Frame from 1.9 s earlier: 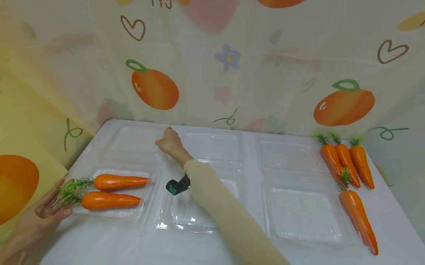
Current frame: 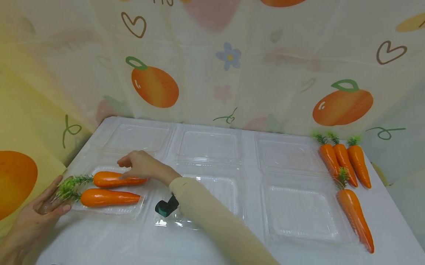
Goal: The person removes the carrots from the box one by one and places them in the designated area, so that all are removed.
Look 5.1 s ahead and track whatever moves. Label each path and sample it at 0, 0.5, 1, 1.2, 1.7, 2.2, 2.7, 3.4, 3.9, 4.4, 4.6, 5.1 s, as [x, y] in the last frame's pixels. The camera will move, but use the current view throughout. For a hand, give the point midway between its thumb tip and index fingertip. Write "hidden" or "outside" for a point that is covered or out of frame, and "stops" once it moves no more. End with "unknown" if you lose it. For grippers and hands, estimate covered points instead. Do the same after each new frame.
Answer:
orange toy carrot with green top: [115, 180] [115, 179] [115, 179] [114, 178] [112, 172] [111, 170] [113, 170] [137, 160] [162, 153] [181, 151] [189, 150] [208, 151]
right hand: [116, 170] [121, 177] [123, 177] [121, 176] [115, 173] [119, 171] [125, 171] [149, 162] [171, 157] [189, 154] [197, 154] [214, 155]

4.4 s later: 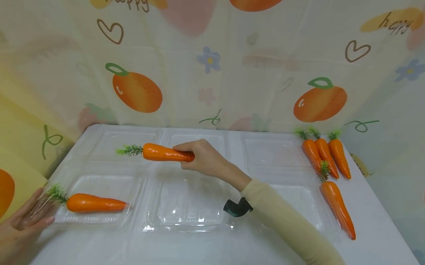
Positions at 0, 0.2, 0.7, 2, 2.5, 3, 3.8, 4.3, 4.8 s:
orange toy carrot with green top: [165, 154] [174, 152] [193, 153] [246, 146] [265, 150] [284, 152] [316, 159] [339, 168] [352, 182]
right hand: [174, 156] [182, 156] [199, 157] [249, 152] [268, 156] [287, 160] [319, 169] [342, 180] [355, 193]

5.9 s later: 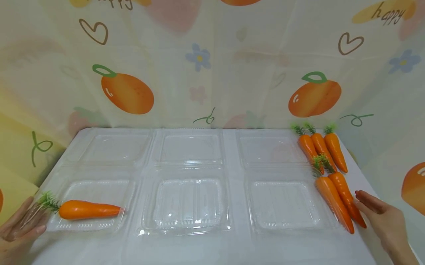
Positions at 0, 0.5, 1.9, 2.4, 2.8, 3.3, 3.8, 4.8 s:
right hand: [352, 193] [345, 180] [291, 161] [275, 156] [261, 153] [240, 151] [223, 152] [187, 155]

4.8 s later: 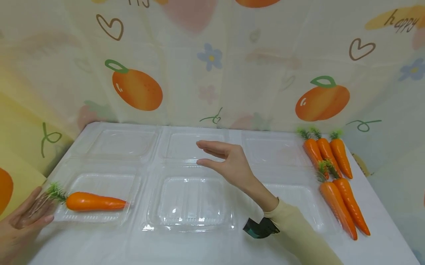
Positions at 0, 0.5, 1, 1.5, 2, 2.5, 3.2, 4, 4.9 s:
orange toy carrot with green top: [92, 202] [92, 202] [92, 202] [92, 202] [92, 202] [92, 202] [92, 202] [89, 202] [99, 190]
right hand: [194, 153] [173, 163] [153, 163] [137, 165] [117, 176] [103, 185] [99, 200] [99, 202] [100, 187]

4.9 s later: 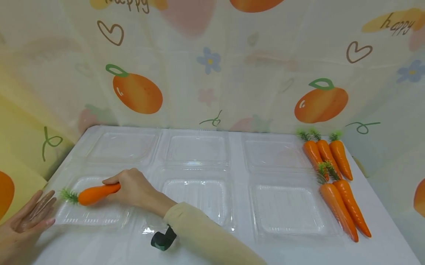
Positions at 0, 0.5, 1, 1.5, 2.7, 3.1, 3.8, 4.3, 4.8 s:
orange toy carrot with green top: [100, 193] [100, 186] [102, 178] [119, 166] [170, 164] [189, 164] [219, 165] [232, 171] [257, 173]
right hand: [100, 190] [108, 181] [112, 176] [129, 166] [179, 165] [197, 166] [225, 169] [238, 174] [262, 176]

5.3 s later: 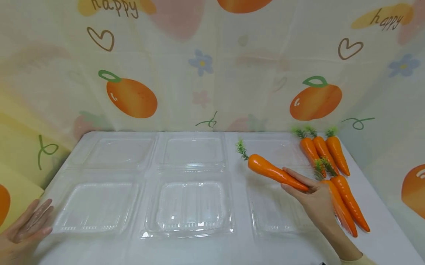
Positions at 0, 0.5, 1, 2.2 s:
orange toy carrot with green top: [274, 172] [312, 166] [340, 173] hidden
right hand: [280, 175] [318, 171] [349, 176] unknown

